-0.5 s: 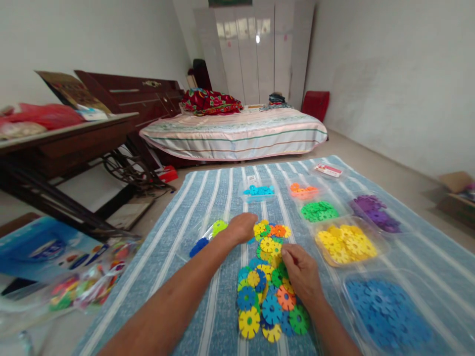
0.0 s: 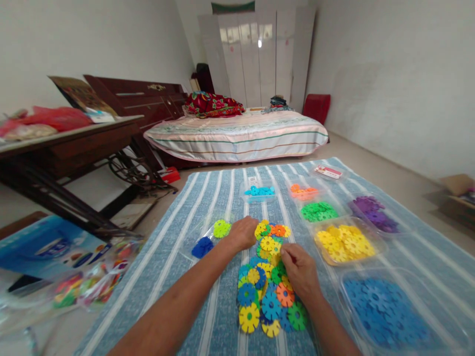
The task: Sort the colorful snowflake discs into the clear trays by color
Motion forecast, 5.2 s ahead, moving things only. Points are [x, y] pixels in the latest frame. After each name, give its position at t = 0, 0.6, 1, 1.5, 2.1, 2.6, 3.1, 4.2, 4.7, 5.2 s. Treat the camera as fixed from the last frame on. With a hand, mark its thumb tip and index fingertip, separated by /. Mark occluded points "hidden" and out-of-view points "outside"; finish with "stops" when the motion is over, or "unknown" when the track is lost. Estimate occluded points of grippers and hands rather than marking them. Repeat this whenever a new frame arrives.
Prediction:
yellow snowflake disc: [260, 230] [288, 226] hidden hidden hidden hidden hidden hidden hidden hidden
yellow snowflake disc: hidden hidden hidden [261, 231] [300, 233] hidden hidden hidden hidden hidden
green snowflake disc: hidden hidden hidden hidden hidden hidden hidden [270, 227] [287, 214] hidden
left hand: [252, 235]/[256, 232] [288, 233]/[289, 224] [268, 227]/[272, 224] [255, 236]/[261, 233] [302, 238]/[299, 236] [266, 226]/[271, 221] [258, 236]/[264, 230] [267, 232]/[271, 226] [292, 218]/[286, 214] [282, 235]/[282, 230]

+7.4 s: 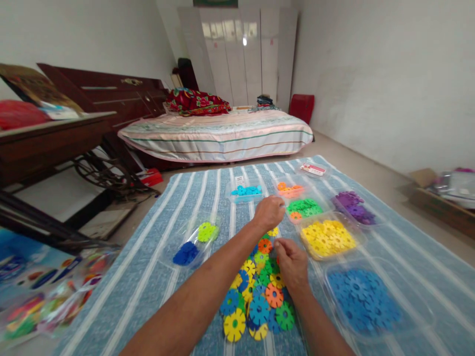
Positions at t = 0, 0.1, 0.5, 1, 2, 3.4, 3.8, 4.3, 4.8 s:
orange snowflake disc: [295, 216] [295, 216] [293, 200] [290, 182] hidden hidden hidden hidden hidden
orange snowflake disc: [265, 246] [265, 246] [265, 246] [265, 246] [265, 246] [259, 236] [280, 187] hidden hidden
left hand: [282, 210]/[284, 209] [287, 211]/[289, 212] [294, 217]/[299, 214] [290, 185]/[290, 182] [256, 241]/[262, 229] [257, 236]/[255, 237] [275, 188]/[275, 190] [274, 257]/[276, 252] [283, 264]/[283, 262]
right hand: [277, 243]/[273, 243] [277, 244]/[272, 244] [276, 243]/[270, 246] [275, 244]/[269, 247] [275, 248]/[273, 247] [281, 241]/[278, 245] [283, 240]/[279, 244] [291, 238]/[282, 240] [290, 236]/[280, 238]

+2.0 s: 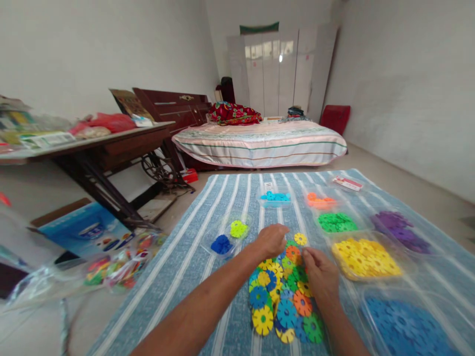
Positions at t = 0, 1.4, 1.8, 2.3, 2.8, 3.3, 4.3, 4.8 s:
orange snowflake disc: [293, 254] [287, 238] [313, 193] hidden hidden hidden hidden hidden
orange snowflake disc: hidden [310, 268] [310, 268] [310, 268] [313, 266] [299, 235] hidden hidden
left hand: [285, 243]/[291, 233] [286, 238]/[284, 239] [307, 193]/[307, 196] [303, 261]/[304, 257] [312, 270]/[311, 269] [302, 232]/[300, 234] [296, 259]/[305, 242] [301, 252]/[298, 249]
right hand: [305, 252]/[301, 251] [311, 247]/[307, 250] [313, 246]/[308, 249] [323, 245]/[312, 246] [322, 242]/[309, 243] [319, 241]/[307, 243] [322, 243]/[309, 244] [323, 242]/[310, 243]

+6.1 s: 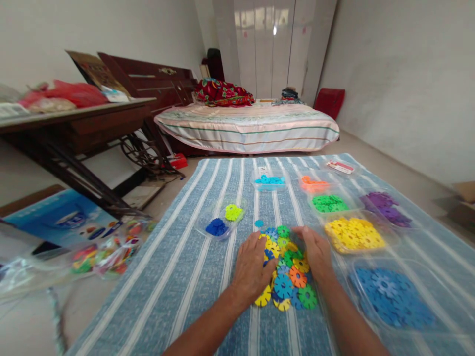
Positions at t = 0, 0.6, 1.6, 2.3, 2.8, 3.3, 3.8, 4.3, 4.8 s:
yellow snowflake disc: hidden hidden [282, 241] [291, 243] [348, 236] hidden hidden hidden hidden
yellow snowflake disc: hidden hidden [270, 262] [270, 262] [270, 262] [268, 269] [295, 242] hidden hidden
left hand: [272, 261]/[266, 239] [263, 254]/[265, 242] [258, 241]/[263, 234] [258, 243]/[264, 235] [257, 241]/[258, 228] [253, 234]/[256, 228] [255, 234]/[258, 230] [251, 232]/[258, 232] [247, 230]/[256, 232]
right hand: [305, 229]/[294, 231] [294, 240]/[288, 241] [291, 241]/[288, 244] [284, 239]/[281, 235] [335, 229]/[335, 232] [272, 266]/[271, 265] [306, 238]/[308, 244] [295, 261]/[292, 258] [260, 274]/[257, 274]

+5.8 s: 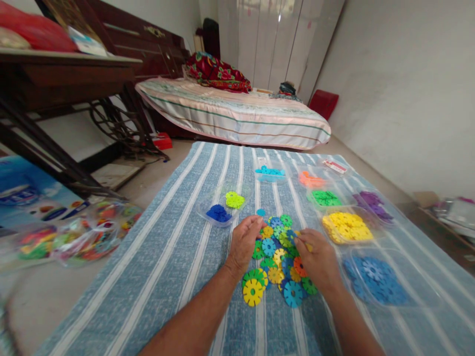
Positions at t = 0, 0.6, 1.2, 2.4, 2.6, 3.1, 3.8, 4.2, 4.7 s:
lime green snowflake disc: hidden [288, 237] [256, 205] hidden hidden hidden hidden hidden hidden
green snowflake disc: hidden hidden hidden [281, 231] [283, 231] [314, 194] hidden hidden hidden
blue snowflake disc: hidden hidden hidden [274, 221] [274, 221] [274, 221] [277, 224] [278, 223] [306, 233]
left hand: [261, 219]/[265, 221] [261, 218]/[264, 220] [265, 231]/[268, 226] [264, 230]/[263, 222] [263, 230]/[263, 223] [262, 231]/[265, 225] [265, 237]/[263, 217] stops
right hand: [297, 240]/[292, 242] [288, 241]/[287, 238] [260, 197]/[260, 203] [278, 235]/[281, 234] [284, 230]/[283, 235] [317, 191]/[317, 196] [277, 231]/[277, 225] [278, 230]/[279, 221] [312, 234]/[318, 239]

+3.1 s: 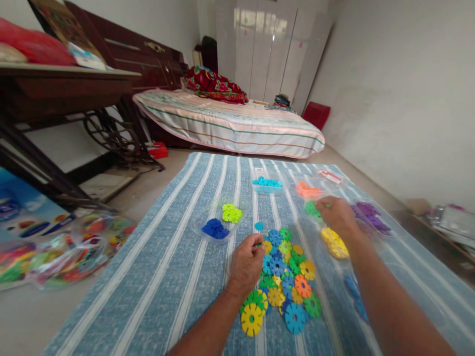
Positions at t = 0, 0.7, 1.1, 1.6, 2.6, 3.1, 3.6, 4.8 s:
blue snowflake disc: [274, 237] [277, 240] [277, 238] [308, 251] hidden hidden hidden hidden
blue snowflake disc: hidden hidden hidden hidden [277, 238] [327, 255] hidden hidden
yellow snowflake disc: [266, 247] [266, 247] [266, 247] [265, 246] [256, 242] stops
left hand: [262, 247]/[265, 241] [265, 254]/[262, 232] [267, 253]/[269, 235] [265, 252]/[269, 238] [254, 248]/[259, 233] stops
right hand: [316, 205]/[316, 210] [277, 247]/[277, 240] [278, 246]/[279, 236] [313, 251]/[319, 257] [276, 242]/[277, 235] [335, 249]/[335, 254] [306, 247]/[304, 248] [281, 230]/[283, 230]

